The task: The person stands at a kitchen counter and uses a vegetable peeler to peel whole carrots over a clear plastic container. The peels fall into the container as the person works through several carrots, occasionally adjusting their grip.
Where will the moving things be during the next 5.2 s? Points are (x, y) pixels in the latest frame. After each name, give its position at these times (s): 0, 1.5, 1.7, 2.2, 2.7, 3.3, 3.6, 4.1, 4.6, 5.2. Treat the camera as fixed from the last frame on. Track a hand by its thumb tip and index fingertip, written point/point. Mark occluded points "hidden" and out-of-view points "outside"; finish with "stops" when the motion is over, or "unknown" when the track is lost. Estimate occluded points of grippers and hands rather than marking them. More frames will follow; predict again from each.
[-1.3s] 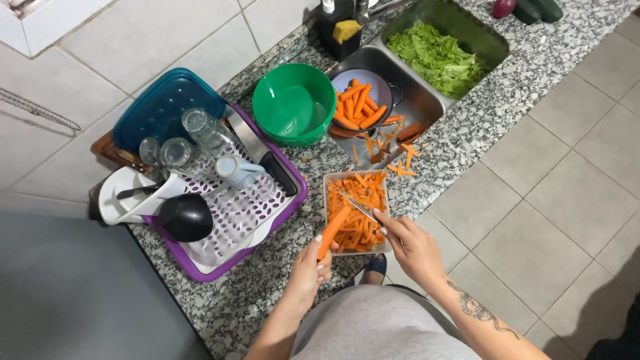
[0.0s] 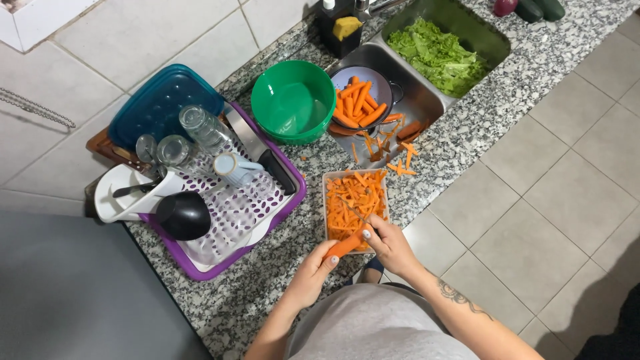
black-handled vegetable peeler: (367, 224) (357, 228) (357, 228) (353, 228) (359, 239) (367, 251) (363, 253) (424, 132) (392, 203) (475, 240)
clear plastic container of carrot peels: (356, 211) (356, 211) (356, 211) (356, 211) (356, 211) (356, 211) (356, 211) (360, 211) (361, 207) (434, 221)
long slender carrot: (347, 244) (343, 243) (345, 242) (345, 241) (344, 243) (326, 236) (334, 233) (381, 109) hidden hidden
left hand: (337, 257)/(343, 244) (352, 252)/(347, 234) (353, 252)/(349, 234) (350, 249)/(347, 232) (355, 251)/(345, 235) (329, 243)/(322, 229) (332, 229)/(323, 216) (344, 179)/(341, 164) (353, 215)/(357, 207) (321, 228)/(298, 212)
right hand: (363, 229)/(367, 238) (345, 253)/(362, 240) (344, 253)/(363, 237) (347, 238)/(356, 240) (349, 227)/(352, 253) (367, 222)/(361, 253) (348, 246)/(346, 238) (397, 136)/(407, 125) (377, 217)/(388, 197) (461, 236)/(462, 233)

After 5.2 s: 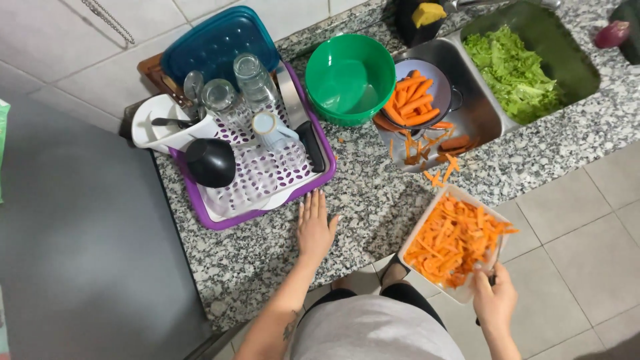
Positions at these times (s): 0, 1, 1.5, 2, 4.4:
black-handled vegetable peeler: (493, 275) (544, 278) (552, 292) (513, 277) (554, 278)
clear plastic container of carrot peels: (455, 242) (501, 252) (511, 261) (483, 253) (372, 196)
small bunch of loose carrot peels: (440, 175) (440, 175) (444, 176) (461, 192) hidden
left hand: (340, 214)/(321, 191) (378, 155)/(349, 138) (451, 190)/(430, 163) (473, 165)/(475, 152) (467, 140)/(454, 142)
right hand: (480, 266)/(481, 264) (533, 273)/(534, 272) (542, 284)/(541, 283) (506, 280)/(508, 274) (548, 279)/(554, 276)

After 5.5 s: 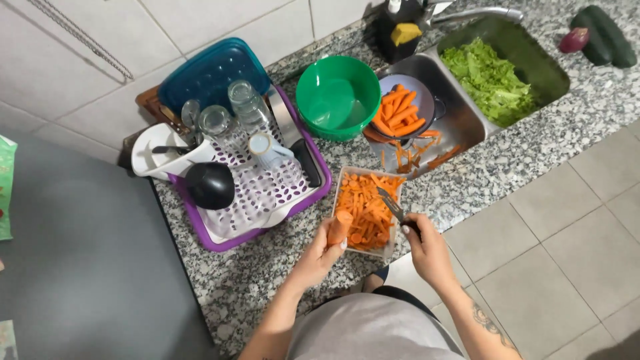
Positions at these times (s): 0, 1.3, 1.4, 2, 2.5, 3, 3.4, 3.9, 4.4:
black-handled vegetable peeler: (400, 215) (376, 215) (373, 210) (376, 228) (385, 224) (380, 217) (377, 215) (368, 211) (382, 233)
short thick carrot: (339, 228) (369, 228) (368, 224) (356, 217) (349, 215) (367, 230) (370, 228) (361, 221) (346, 227)
left hand: (345, 240)/(348, 218) (369, 239)/(369, 220) (369, 235)/(367, 216) (362, 220)/(356, 203) (357, 219)/(354, 206) (368, 240)/(368, 219) (368, 240)/(367, 220) (370, 229)/(360, 211) (344, 215)/(350, 237)
right hand: (405, 228)/(403, 219) (369, 230)/(377, 234) (369, 225)/(374, 233) (382, 207)/(373, 234) (391, 204)/(372, 226) (363, 251)/(383, 229) (362, 232)/(381, 227) (368, 215)/(371, 230) (393, 204)/(372, 235)

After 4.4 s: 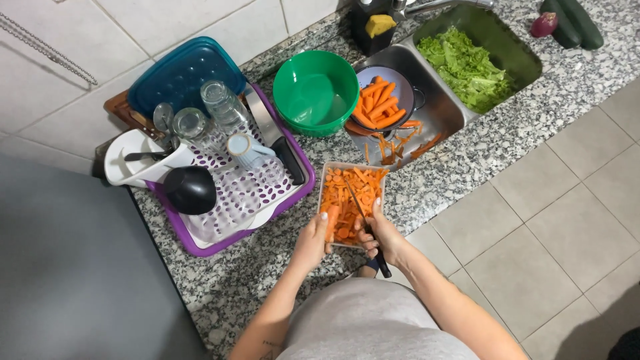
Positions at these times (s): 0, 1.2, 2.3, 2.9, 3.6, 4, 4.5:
black-handled vegetable peeler: (367, 226) (367, 224) (365, 235) (365, 221) (380, 208) (368, 207) (360, 232)
short thick carrot: (331, 223) (339, 227) (347, 212) (332, 221) (339, 216) (349, 222) (341, 211)
left hand: (328, 211)/(336, 232) (341, 235)/(349, 239) (343, 233)/(338, 230) (333, 233)/(332, 237) (333, 229)/(341, 239) (351, 239)/(344, 242) (341, 229)/(329, 237)
right hand: (376, 197)/(358, 228) (372, 231)/(368, 223) (371, 240)/(364, 223) (369, 229)/(366, 220) (382, 214)/(380, 206) (355, 209)/(353, 217) (362, 237)/(358, 231)

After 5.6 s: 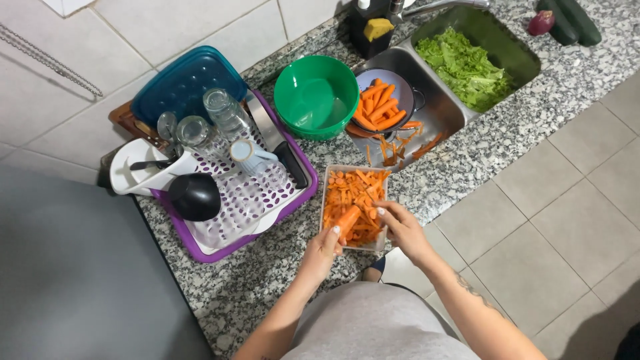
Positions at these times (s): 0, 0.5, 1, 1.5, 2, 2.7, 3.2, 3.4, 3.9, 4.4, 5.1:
black-handled vegetable peeler: (383, 226) (372, 218) (380, 215) (384, 207) (401, 208) (385, 204) (389, 219) (382, 222) (385, 231) (372, 231) (393, 214)
short thick carrot: (346, 222) (345, 221) (347, 218) (344, 221) (352, 218) (370, 217) (368, 204) (364, 207) (365, 216) (357, 212) (356, 214)
left hand: (338, 228)/(345, 248) (347, 231)/(343, 246) (345, 230)/(337, 230) (340, 222)/(344, 249) (350, 230)/(351, 230) (377, 231)/(372, 237) (369, 220)/(356, 208) (366, 224)/(353, 216) (365, 228)/(355, 232) (358, 228)/(345, 231) (352, 218)/(356, 236)
right hand: (381, 209)/(374, 206) (371, 223)/(371, 214) (381, 225)/(380, 216) (381, 214)/(383, 210) (397, 214)/(404, 206) (376, 215)/(378, 197) (391, 229)/(390, 217) (387, 233)/(385, 225) (392, 241)/(388, 235) (378, 239)/(374, 232) (394, 224)/(394, 216)

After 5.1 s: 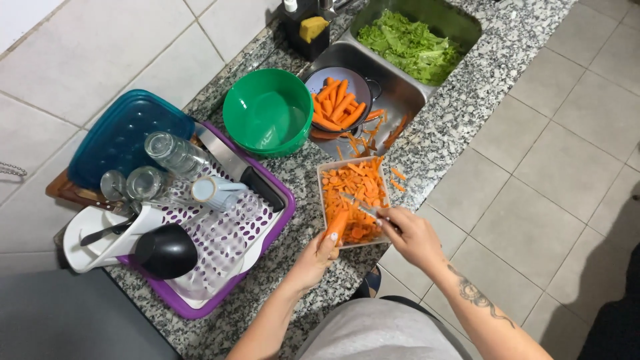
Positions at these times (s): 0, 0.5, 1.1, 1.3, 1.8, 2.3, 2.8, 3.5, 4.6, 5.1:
black-handled vegetable peeler: (376, 214) (368, 220) (356, 221) (362, 211) (361, 205) (361, 217) (360, 217) (361, 226) (377, 203) (364, 211)
short thick carrot: (337, 226) (335, 223) (340, 226) (344, 207) (343, 206) (335, 208) (339, 214) (338, 222) (338, 228) (345, 227)
left hand: (334, 232)/(343, 249) (330, 228)/(341, 243) (348, 230)/(326, 236) (350, 215)/(340, 204) (351, 221)/(341, 222) (331, 215)/(340, 227) (334, 225)/(346, 235) (339, 234)/(346, 242) (334, 229)/(343, 246) (344, 230)/(353, 237)
right hand: (380, 224)/(377, 216) (371, 227)/(368, 220) (351, 237)/(347, 215) (344, 215)/(348, 208) (348, 209)/(353, 208) (366, 223)/(356, 211) (364, 221)/(358, 213) (360, 233)/(354, 219) (378, 210)/(378, 203) (364, 215)/(361, 204)

